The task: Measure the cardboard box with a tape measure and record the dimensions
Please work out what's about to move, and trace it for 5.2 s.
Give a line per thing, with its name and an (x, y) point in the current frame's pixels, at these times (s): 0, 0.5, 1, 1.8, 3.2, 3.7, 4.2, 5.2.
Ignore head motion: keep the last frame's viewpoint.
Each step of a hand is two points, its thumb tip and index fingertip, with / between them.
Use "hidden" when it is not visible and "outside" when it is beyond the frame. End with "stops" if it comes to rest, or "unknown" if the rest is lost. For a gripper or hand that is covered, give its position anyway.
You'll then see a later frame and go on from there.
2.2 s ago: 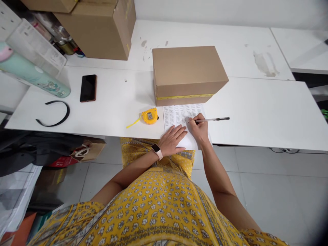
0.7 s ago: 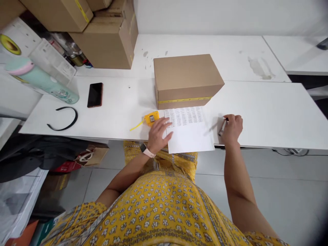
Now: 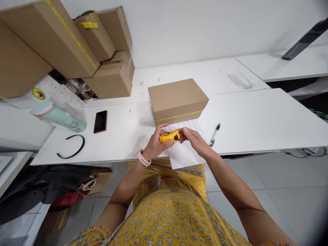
yellow tape measure: (170, 137) (141, 96) (141, 96) (173, 136) (160, 127) (145, 107) (182, 130) (191, 142)
left hand: (175, 141)/(169, 126) (141, 89)/(140, 93) (140, 90)/(140, 94) (176, 131)/(177, 128) (169, 126)/(159, 121) (148, 100)/(144, 101) (189, 130)/(180, 123) (199, 147)/(190, 136)
right hand: (182, 128)/(175, 136) (211, 77)/(210, 84) (193, 86)/(196, 90) (189, 76)/(192, 81) (220, 76)/(208, 81) (200, 79)/(206, 72) (197, 82)/(193, 79) (195, 84)/(186, 78)

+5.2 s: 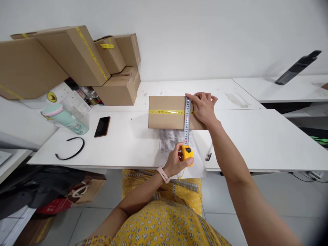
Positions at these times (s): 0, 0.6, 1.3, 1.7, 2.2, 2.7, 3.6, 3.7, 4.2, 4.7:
brown cardboard box with yellow tape: (177, 113) (177, 124) (170, 117) stops
yellow tape measure: (187, 154) (145, 145) (148, 155) (162, 191) (163, 170) (161, 149) (157, 148) stops
black and clear pen: (210, 152) (210, 152) (210, 152) (210, 152) (210, 152) (210, 144) (197, 146) (194, 148) (195, 145) (193, 145)
left hand: (194, 159)/(186, 147) (146, 143)/(144, 137) (155, 164)/(149, 147) (164, 206)/(172, 181) (167, 180)/(164, 153) (164, 154)/(166, 144) (187, 171)/(185, 155) stops
right hand: (193, 100)/(186, 95) (200, 124)/(203, 113) (206, 134)/(208, 127) (222, 156)/(215, 155) (192, 159)/(190, 157) (209, 146)/(208, 142) (184, 143)/(187, 146) (183, 143)/(186, 144) (182, 144)/(187, 147) (181, 144)/(186, 148)

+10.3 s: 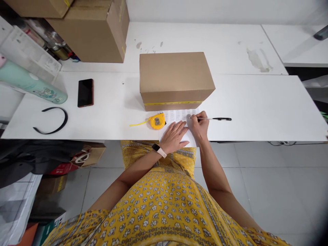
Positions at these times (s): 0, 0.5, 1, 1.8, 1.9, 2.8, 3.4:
yellow tape measure: (157, 122) (157, 122) (163, 128) (131, 96) (119, 81) (123, 68) (120, 70)
black and clear pen: (213, 118) (211, 122) (202, 118) stops
left hand: (188, 142)/(188, 129) (178, 136)/(180, 129) (165, 135)/(163, 123) (130, 98)/(128, 87) (115, 76)/(116, 75) (119, 55)/(119, 66) (113, 58)/(116, 67)
right hand: (194, 115)/(196, 119) (218, 119)/(213, 112) (195, 126)/(191, 122) (234, 86)/(237, 86) (246, 71)/(249, 72) (206, 59)/(203, 71) (204, 61)/(203, 72)

